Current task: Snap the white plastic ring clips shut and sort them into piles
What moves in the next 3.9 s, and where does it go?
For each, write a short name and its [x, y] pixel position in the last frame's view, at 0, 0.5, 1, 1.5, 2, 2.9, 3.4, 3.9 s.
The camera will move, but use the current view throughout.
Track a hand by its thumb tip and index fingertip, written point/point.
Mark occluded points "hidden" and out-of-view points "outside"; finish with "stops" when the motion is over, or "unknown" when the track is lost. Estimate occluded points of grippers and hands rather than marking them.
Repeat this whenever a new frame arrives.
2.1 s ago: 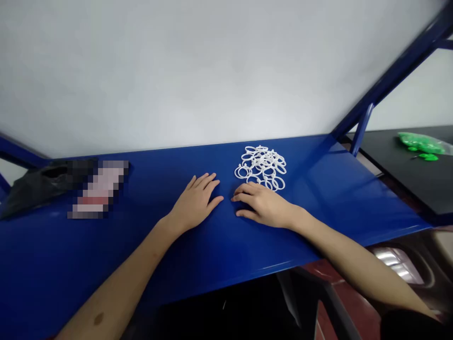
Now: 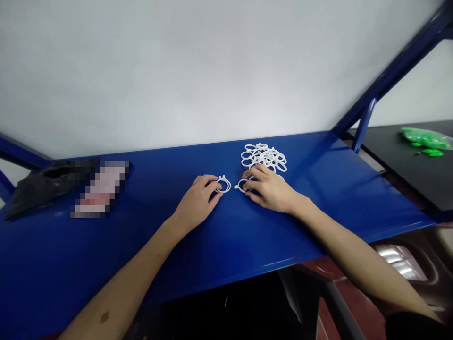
white plastic ring clip: [223, 185] [223, 185] [224, 188] [229, 191] [229, 191] [230, 197] [222, 180] [164, 168]
white plastic ring clip: [243, 185] [242, 183] [240, 186] [230, 190] [230, 191] [231, 197] [223, 181] [165, 168]
left hand: [221, 191]/[222, 189] [222, 192]/[221, 190] [223, 195]/[220, 193] [227, 199]/[228, 186] [228, 197]/[225, 196] [227, 200]/[226, 207] [220, 188]/[222, 191] [172, 169]/[166, 165]
right hand: [247, 192]/[243, 191] [236, 192]/[238, 185] [237, 194]/[239, 185] [228, 202]/[233, 192] [233, 196]/[235, 195] [234, 204]/[237, 206] [237, 195]/[230, 185] [272, 179]/[265, 176]

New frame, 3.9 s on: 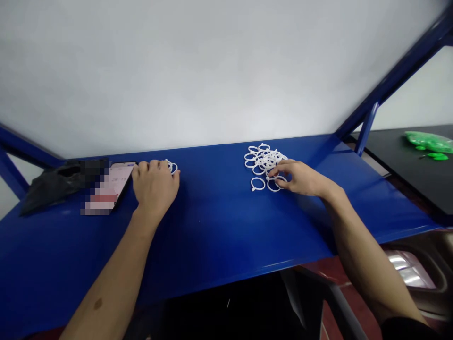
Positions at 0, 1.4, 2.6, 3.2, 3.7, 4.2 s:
bunch of white ring clips: [275, 183] [254, 180] [232, 196] [234, 193] [235, 195] [238, 191]
left hand: [178, 169]/[172, 165] [219, 189]/[221, 184] [227, 204]/[231, 190] [227, 198]/[230, 169] [229, 199]/[234, 173] [230, 195]/[234, 190]
right hand: [276, 180]/[268, 177] [258, 188]/[260, 189] [253, 192]/[249, 192] [242, 201]/[238, 202] [240, 204]/[237, 203] [239, 198]/[242, 199]

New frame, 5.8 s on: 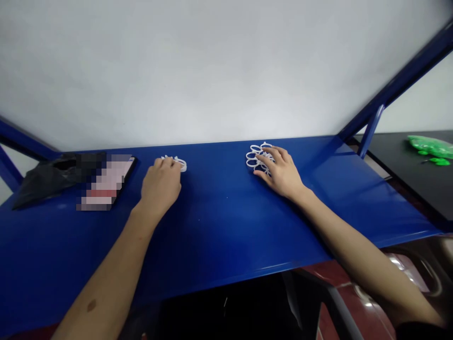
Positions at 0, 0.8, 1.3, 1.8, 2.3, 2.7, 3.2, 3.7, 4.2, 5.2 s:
bunch of white ring clips: [255, 161] [243, 175] [230, 188] [230, 188] [228, 189] [226, 189] [225, 189] [230, 188] [231, 191] [233, 186]
left hand: [176, 174]/[183, 170] [220, 189]/[224, 182] [223, 191]/[227, 189] [221, 184]/[224, 186] [221, 184]/[222, 185] [216, 184]/[214, 188] [220, 199]/[216, 195] [226, 198]/[221, 189] [226, 196]/[225, 198] [235, 194]/[227, 199]
right hand: [255, 171]/[255, 156] [241, 186]/[239, 185] [237, 200]/[231, 200] [237, 196]/[234, 197] [237, 196]/[232, 191] [236, 199]/[232, 185] [236, 196]/[235, 189] [237, 198]/[235, 194] [233, 201]/[234, 198] [241, 194]/[241, 198]

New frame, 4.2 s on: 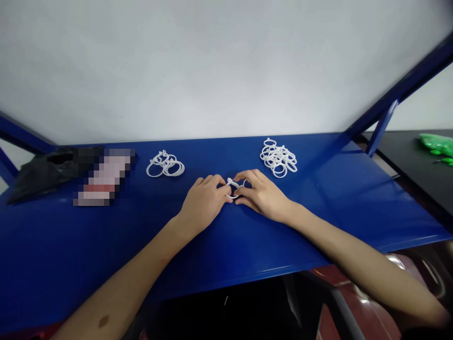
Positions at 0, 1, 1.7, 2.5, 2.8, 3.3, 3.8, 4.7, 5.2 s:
bunch of white ring clips: [233, 189] [235, 185] [173, 163] [168, 153] [179, 164] hidden hidden hidden hidden
bunch of white ring clips: hidden hidden [273, 161] [251, 182] [252, 187] [239, 194] [236, 199] [239, 188] [226, 170]
left hand: [228, 195]/[227, 196] [237, 192]/[229, 198] [183, 164]/[173, 167] [171, 158]/[170, 160] [176, 171]/[177, 168] [232, 199]/[238, 177] [227, 189]/[229, 194] [238, 190]/[236, 199] [221, 177]/[227, 176]
right hand: [235, 200]/[236, 196] [243, 192]/[244, 196] [269, 166]/[271, 158] [256, 186]/[253, 187] [255, 196]/[254, 194] [244, 207]/[242, 204] [243, 205]/[240, 209] [245, 193]/[246, 199] [242, 189]/[233, 176]

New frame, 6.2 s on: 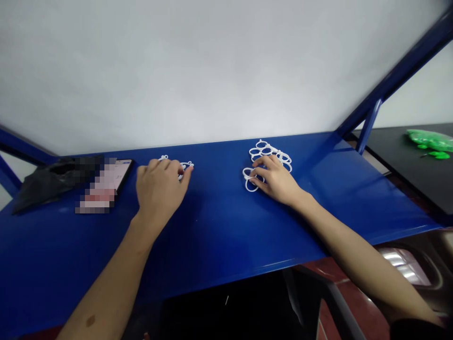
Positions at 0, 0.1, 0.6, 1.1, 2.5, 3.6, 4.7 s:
bunch of white ring clips: [251, 178] [245, 185] [244, 183] [244, 181] [233, 188] [232, 188] [192, 170]
left hand: [192, 168]/[185, 173] [209, 177]/[208, 175] [227, 194]/[234, 188] [232, 193]/[241, 179] [232, 194]/[232, 180] [233, 193]/[228, 201] [192, 170]/[178, 156]
right hand: [251, 178]/[250, 177] [246, 185]/[244, 184] [248, 178]/[254, 182] [244, 174]/[250, 177] [240, 193]/[237, 194] [240, 194]/[241, 197] [254, 169]/[249, 165]

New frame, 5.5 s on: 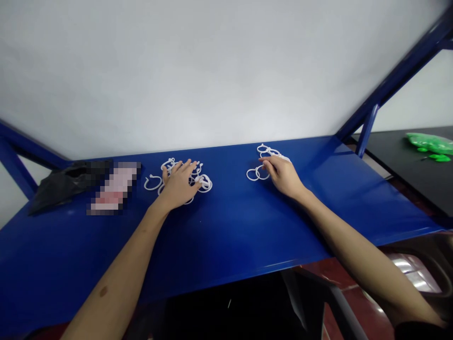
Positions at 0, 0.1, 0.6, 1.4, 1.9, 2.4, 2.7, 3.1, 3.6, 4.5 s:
bunch of white ring clips: [257, 173] [256, 174] [251, 176] [251, 176] [251, 176] [251, 176] [250, 175] [249, 177] [254, 172] [236, 188]
left hand: [200, 180]/[197, 163] [197, 176]/[197, 162] [187, 172]/[193, 164] [210, 185]/[205, 167] [218, 187]/[215, 167] [228, 195]/[229, 178] [228, 196]/[229, 181] [228, 196]/[230, 182] [229, 197]/[231, 183] [236, 194]/[228, 197]
right hand: [264, 162]/[257, 161] [261, 164]/[254, 164] [266, 160]/[262, 155] [267, 164]/[267, 163] [284, 164]/[280, 162] [280, 163]/[270, 161] [256, 179]/[253, 182] [255, 181]/[251, 185] [260, 174]/[258, 178] [240, 193]/[241, 196]

